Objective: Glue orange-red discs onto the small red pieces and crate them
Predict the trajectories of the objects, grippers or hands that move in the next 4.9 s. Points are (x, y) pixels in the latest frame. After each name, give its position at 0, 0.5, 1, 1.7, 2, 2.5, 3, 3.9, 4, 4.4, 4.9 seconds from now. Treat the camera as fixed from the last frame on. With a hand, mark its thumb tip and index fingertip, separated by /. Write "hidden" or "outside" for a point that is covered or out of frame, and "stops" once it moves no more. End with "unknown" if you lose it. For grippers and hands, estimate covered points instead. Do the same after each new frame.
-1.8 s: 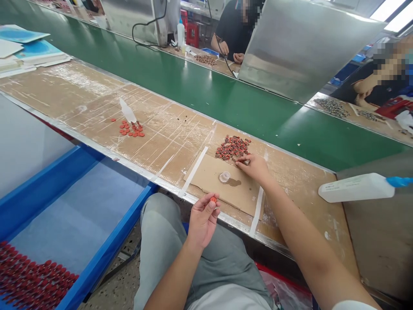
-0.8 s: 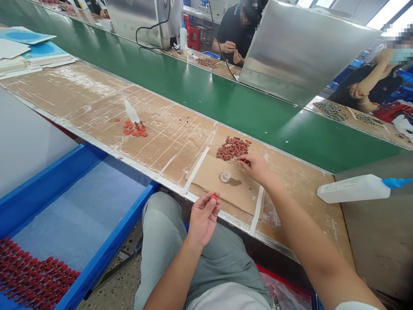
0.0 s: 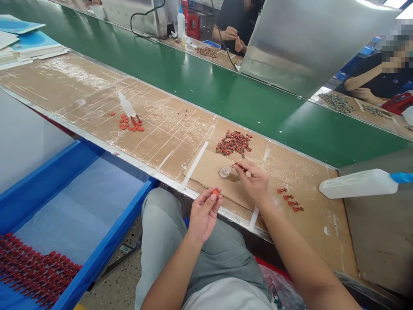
orange-red disc: (216, 193) (215, 192) (214, 191) (215, 195) (213, 195) (212, 195) (212, 196) (217, 198) (217, 197) (222, 197) (226, 200)
small red piece: (236, 165) (229, 169) (229, 168) (227, 192) (222, 194) (218, 194) (217, 194) (224, 197) (223, 196) (228, 197) (233, 198)
left hand: (215, 195)/(214, 189) (214, 196)/(212, 188) (212, 194)/(211, 188) (214, 197)/(215, 191) (212, 197)/(213, 191) (212, 196)/(213, 191) (211, 199)/(212, 192) (217, 201)/(215, 196) (216, 200)/(215, 197) (223, 203)/(221, 196) (227, 205)/(225, 202)
right hand: (238, 168)/(237, 162) (231, 172)/(229, 167) (231, 171)/(230, 167) (226, 200)/(230, 191) (224, 201)/(226, 194) (222, 202)/(222, 194) (220, 202)/(221, 195) (224, 203)/(227, 196) (224, 203)/(227, 196) (226, 203)/(231, 199) (231, 203)/(237, 199)

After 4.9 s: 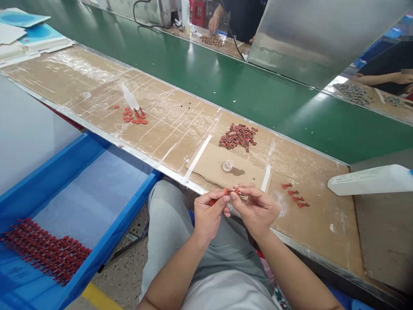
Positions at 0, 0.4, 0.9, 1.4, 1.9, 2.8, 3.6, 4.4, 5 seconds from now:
orange-red disc: (227, 192) (229, 192) (267, 196) (317, 214) (311, 211) (306, 211) stops
small red piece: (234, 190) (237, 190) (275, 195) (324, 217) (317, 213) (311, 210) stops
orange-red disc: hidden hidden hidden hidden hidden (239, 209) (245, 203) (225, 191) (224, 189)
left hand: (228, 197)/(226, 194) (232, 198)/(228, 194) (233, 195)/(230, 191) (230, 190)/(229, 188) (229, 189)/(229, 188) (230, 189)/(248, 187) (246, 205)/(246, 195) (225, 191)/(226, 187) (225, 191)/(223, 183)
right hand: (233, 196)/(239, 191) (236, 195)/(242, 190) (273, 198)/(281, 193) (320, 217)/(331, 214) (312, 214)/(321, 209) (248, 221)/(251, 203) (250, 202)/(252, 193) (246, 156)/(252, 154) (247, 154)/(246, 153)

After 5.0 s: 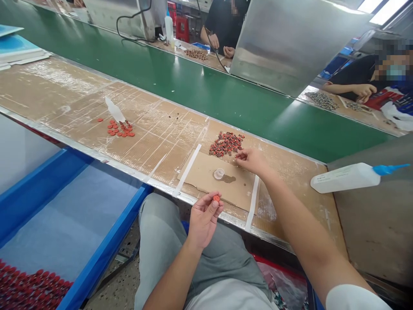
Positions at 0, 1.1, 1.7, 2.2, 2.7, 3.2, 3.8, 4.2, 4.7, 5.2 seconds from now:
small red piece: (239, 156) (224, 171) (230, 165) (224, 194) (223, 196) (221, 197) (221, 199) stops
left hand: (217, 202)/(215, 193) (212, 199)/(211, 193) (211, 199)/(211, 192) (215, 200)/(216, 194) (215, 201)/(216, 194) (214, 202)/(215, 195) (214, 204)/(214, 197) (216, 207)/(215, 199) (219, 209)/(217, 200) (217, 207)/(215, 207)
right hand: (237, 161)/(235, 159) (223, 173)/(220, 169) (231, 168)/(232, 162) (224, 201)/(227, 193) (224, 202)/(227, 194) (223, 204)/(224, 197) (221, 206)/(222, 199) (222, 208)/(223, 203) stops

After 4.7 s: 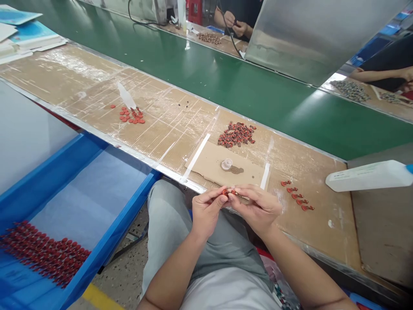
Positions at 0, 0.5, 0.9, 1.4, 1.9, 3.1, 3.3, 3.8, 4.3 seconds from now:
orange-red disc: (225, 191) (223, 191) (227, 191) (225, 191) (226, 191) (328, 220) (317, 217) (314, 213) (314, 213)
small red piece: (231, 190) (229, 189) (234, 190) (233, 189) (234, 189) (337, 222) (326, 218) (319, 213) (319, 213)
left hand: (226, 197)/(224, 188) (224, 195)/(222, 194) (227, 197)/(226, 194) (227, 195)/(225, 191) (229, 197)/(225, 191) (223, 186)/(222, 183) (225, 187)/(225, 183) (217, 184)/(227, 183) (222, 187)/(241, 186)
right hand: (231, 197)/(234, 192) (228, 195)/(231, 190) (232, 195)/(237, 189) (231, 195)/(237, 188) (231, 194)/(237, 187) (329, 223)/(340, 221) (319, 219)/(329, 216) (329, 224)/(346, 221) (232, 217)/(231, 206)

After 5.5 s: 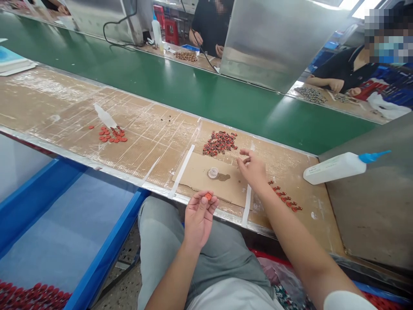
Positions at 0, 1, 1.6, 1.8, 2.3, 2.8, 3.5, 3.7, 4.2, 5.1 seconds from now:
small red piece: hidden hidden hidden hidden (228, 149) (232, 154) (236, 152) (236, 166) (218, 166) (216, 170)
right hand: (238, 159)/(240, 152) (233, 148)/(234, 148) (237, 149)/(237, 151) (238, 147)/(238, 150) (229, 148)/(231, 150) (231, 154)/(233, 154) (233, 157)/(232, 155) (232, 167)/(231, 165) (218, 168)/(218, 164) (216, 171)/(216, 167)

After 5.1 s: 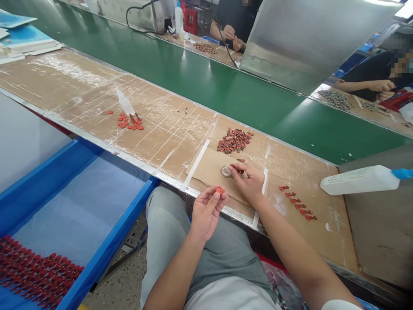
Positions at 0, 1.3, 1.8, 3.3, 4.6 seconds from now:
orange-red disc: (219, 190) (221, 193) (220, 195) (233, 204) (237, 204)
small red piece: (232, 168) (228, 193) (226, 194) (241, 203) (246, 204)
left hand: (218, 194)/(218, 187) (219, 196)/(220, 190) (219, 199)/(219, 192) (233, 209)/(229, 204) (237, 213)/(239, 207)
right hand: (232, 169)/(232, 164) (228, 200)/(233, 192) (227, 201)/(230, 193) (238, 207)/(244, 204) (241, 207)/(249, 202)

